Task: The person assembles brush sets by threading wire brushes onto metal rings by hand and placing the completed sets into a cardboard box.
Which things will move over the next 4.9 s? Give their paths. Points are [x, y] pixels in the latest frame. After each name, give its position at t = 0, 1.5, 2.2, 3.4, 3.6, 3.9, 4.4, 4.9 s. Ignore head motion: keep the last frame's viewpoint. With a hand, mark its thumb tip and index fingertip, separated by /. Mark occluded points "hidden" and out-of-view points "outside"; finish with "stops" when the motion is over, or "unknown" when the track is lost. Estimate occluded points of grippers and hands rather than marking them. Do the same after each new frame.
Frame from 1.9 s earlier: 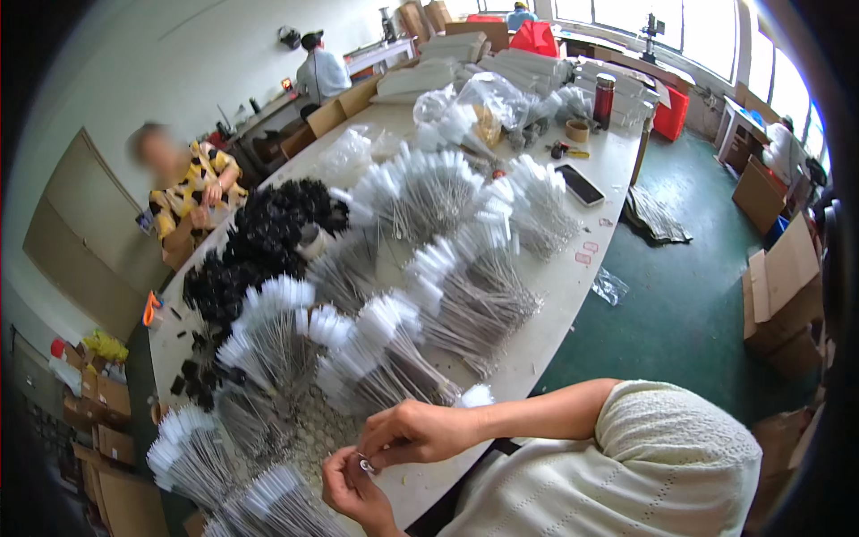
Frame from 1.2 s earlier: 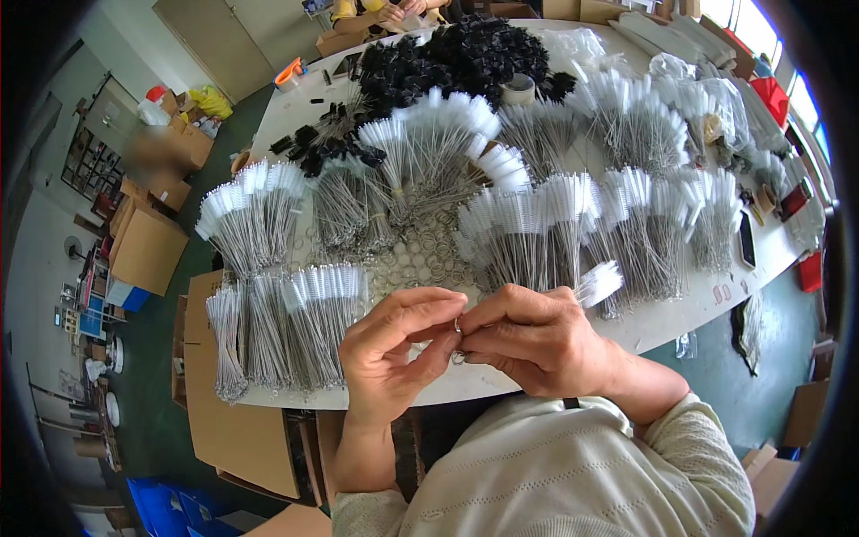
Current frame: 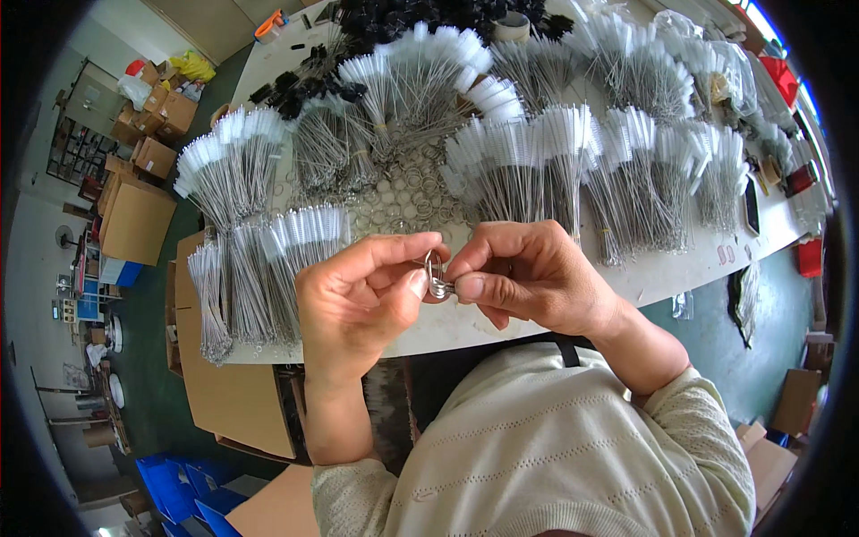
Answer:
white wire brushes on a metal ring: [450, 286] [520, 303] [520, 303] [520, 303] [520, 303] [520, 303] [474, 106] hidden
bunch of white wire brushes: hidden [643, 109] [658, 153] [754, 116] [720, 88] [534, 186] [602, 241] [587, 332]
left hand: [419, 274]/[430, 238] [258, 292]/[255, 294] [226, 306]/[225, 304] [374, 225]/[383, 240] [525, 192]/[532, 170] [550, 177]/[554, 165] [576, 261]/[589, 223] [558, 317]/[551, 310]
right hand: [464, 288]/[460, 295] [635, 115]/[621, 125] [648, 162]/[648, 158] [758, 109]/[753, 108] [720, 96]/[697, 93] [621, 178]/[587, 134] [614, 195]/[596, 204] [557, 310]/[552, 326]

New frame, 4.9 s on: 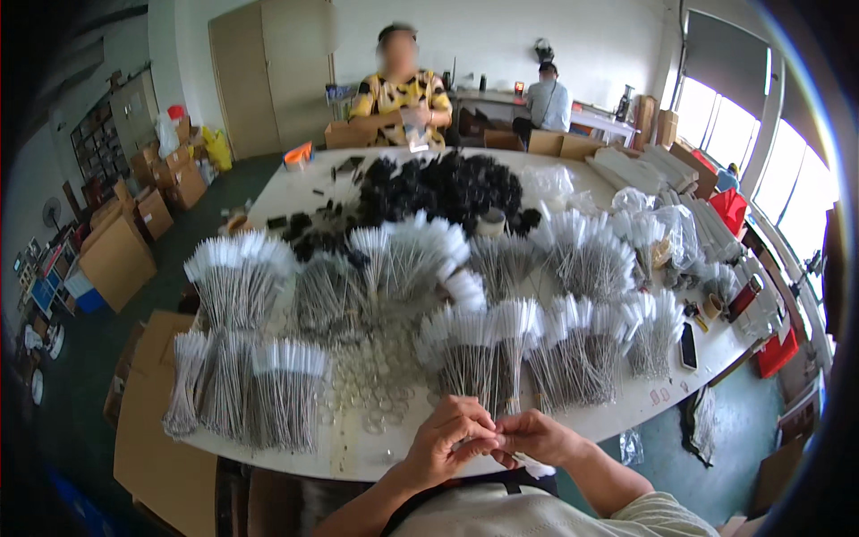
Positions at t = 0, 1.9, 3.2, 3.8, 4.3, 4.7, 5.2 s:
white wire brushes on a metal ring: hidden [425, 418] [412, 394] [252, 508] [305, 529] outside hidden
bunch of white wire brushes: [518, 454] [434, 415] [416, 393] [251, 509] [304, 529] outside hidden
left hand: [495, 443]/[490, 436] [424, 406]/[431, 374] [402, 358]/[416, 364] [236, 475]/[249, 479] [345, 517]/[344, 513] [320, 522]/[315, 522] [212, 321]/[213, 320]
right hand: [495, 440]/[490, 453] [451, 409]/[446, 406] [427, 397]/[425, 390] [392, 460]/[388, 455] [395, 467]/[393, 466] [407, 460]/[403, 458] [520, 396]/[518, 393]

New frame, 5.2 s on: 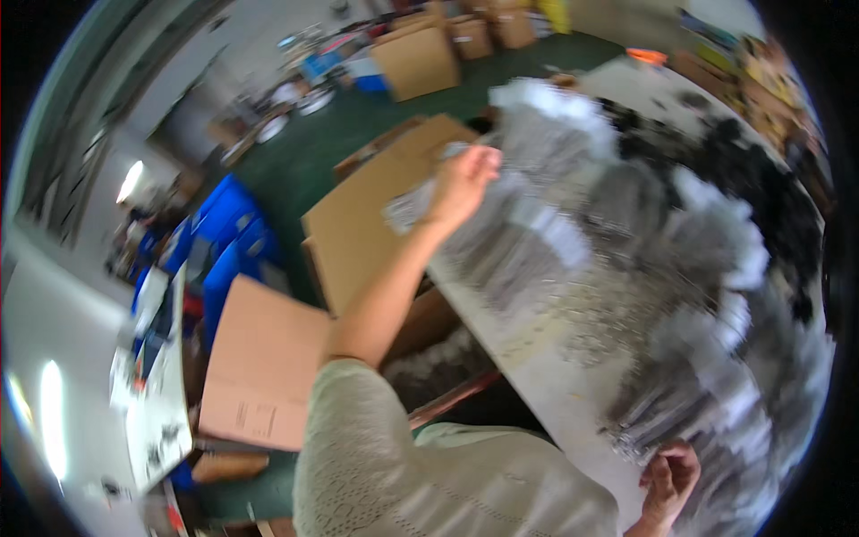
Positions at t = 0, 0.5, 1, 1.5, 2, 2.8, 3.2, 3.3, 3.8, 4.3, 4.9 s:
bunch of white wire brushes: hidden hidden [562, 110] [558, 133] [567, 79] [591, 188] [614, 175] [620, 171] [649, 154] [733, 258] [667, 406]
left hand: [489, 158]/[490, 158] [579, 173]/[570, 179] [574, 119]/[573, 125] [564, 149]/[559, 146] [570, 94]/[572, 92] [519, 111]/[553, 137] [579, 119]/[612, 135] [591, 121]/[621, 136] [650, 171]/[675, 192] [730, 295]/[739, 307] [711, 401]/[707, 407]
right hand: [662, 459]/[664, 454] [688, 467]/[689, 468] [691, 414]/[693, 407] [716, 237]/[718, 247] [800, 262]/[794, 263] [762, 311]/[767, 313] unknown

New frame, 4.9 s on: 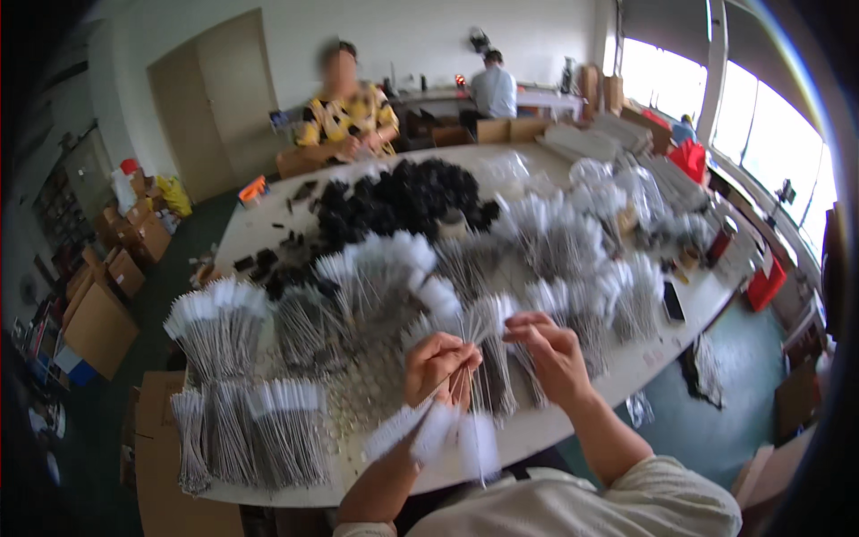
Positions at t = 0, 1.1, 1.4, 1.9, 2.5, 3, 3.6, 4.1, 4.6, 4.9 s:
bunch of white wire brushes: [450, 389] [531, 492] [595, 406] [503, 434] [533, 422] [458, 457] [440, 464] [472, 450] stops
metal split ring: hidden hidden hidden [422, 424] [450, 455] [443, 455] [431, 457] [407, 473] stops
bunch of thin white wire brushes: hidden hidden hidden hidden hidden hidden hidden hidden [270, 405] [216, 432]
left hand: [468, 350]/[471, 354] [498, 489]/[495, 478] [428, 418]/[425, 412] [413, 416]/[415, 418] [447, 467]/[448, 442] [437, 462]/[433, 439] [425, 461]/[426, 439] [301, 423]/[290, 427] [267, 406]/[268, 407] [234, 429]/[225, 435]
right hand: [523, 343]/[501, 332] [515, 481]/[514, 485] [541, 442]/[539, 442] [465, 438]/[461, 435] [464, 465]/[463, 458] [464, 455]/[456, 454] [445, 461]/[445, 462] [426, 479]/[419, 472] [465, 357]/[475, 353] [479, 355]/[476, 356]

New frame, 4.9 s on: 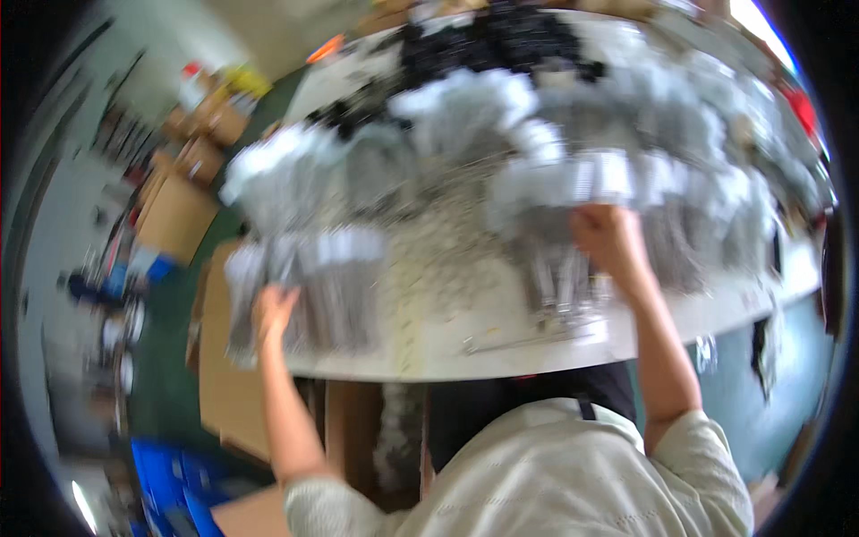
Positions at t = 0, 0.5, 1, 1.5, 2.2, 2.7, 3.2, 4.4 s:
bunch of thin white wire brushes: [271, 293] [262, 287] hidden hidden hidden [604, 227] [495, 310] [563, 375]
left hand: [290, 288]/[280, 295] [265, 302]/[267, 300] [270, 306]/[264, 304] [259, 312]/[259, 309] [273, 288]/[287, 299] [584, 262]/[591, 237] [538, 276]/[541, 261] [563, 374]/[556, 362]
right hand: [578, 221]/[573, 222] [712, 184]/[701, 178] [699, 224]/[700, 224] [747, 163]/[744, 164] [783, 183]/[783, 187] [616, 236]/[595, 228] [621, 253]/[593, 242] [565, 370]/[558, 377]

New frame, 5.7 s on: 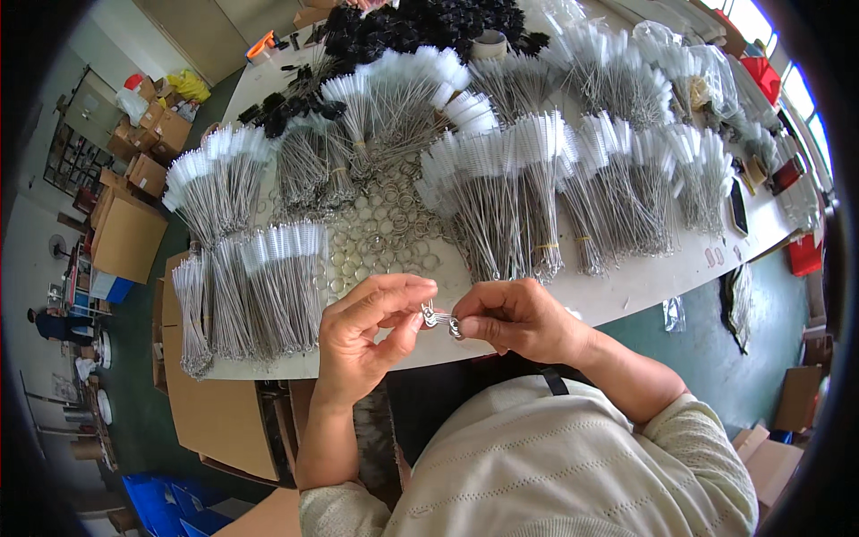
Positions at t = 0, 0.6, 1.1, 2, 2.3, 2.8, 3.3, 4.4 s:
bunch of white wire brushes: [443, 318] [462, 304] [458, 305] [419, 274] [392, 259] [240, 450] [356, 466] hidden
metal split ring: [428, 311] [450, 295] [417, 268] [377, 210] [357, 201] [197, 421] hidden hidden
bunch of thin white wire brushes: [490, 326] [462, 297] [454, 305] [418, 273] [392, 257] [239, 452] [358, 464] hidden
left hand: [420, 317]/[431, 292] [438, 302]/[436, 261] [421, 261]/[421, 248] [354, 206]/[378, 203] [308, 201]/[335, 190] [180, 421]/[196, 410] [386, 440]/[385, 438] [252, 174]/[245, 171]
right hand: [464, 326]/[463, 327] [474, 292]/[462, 299] [464, 283]/[456, 283] [421, 243]/[420, 243] [384, 235]/[382, 223] [406, 346]/[404, 342] [415, 355]/[412, 351] [596, 179]/[595, 178]

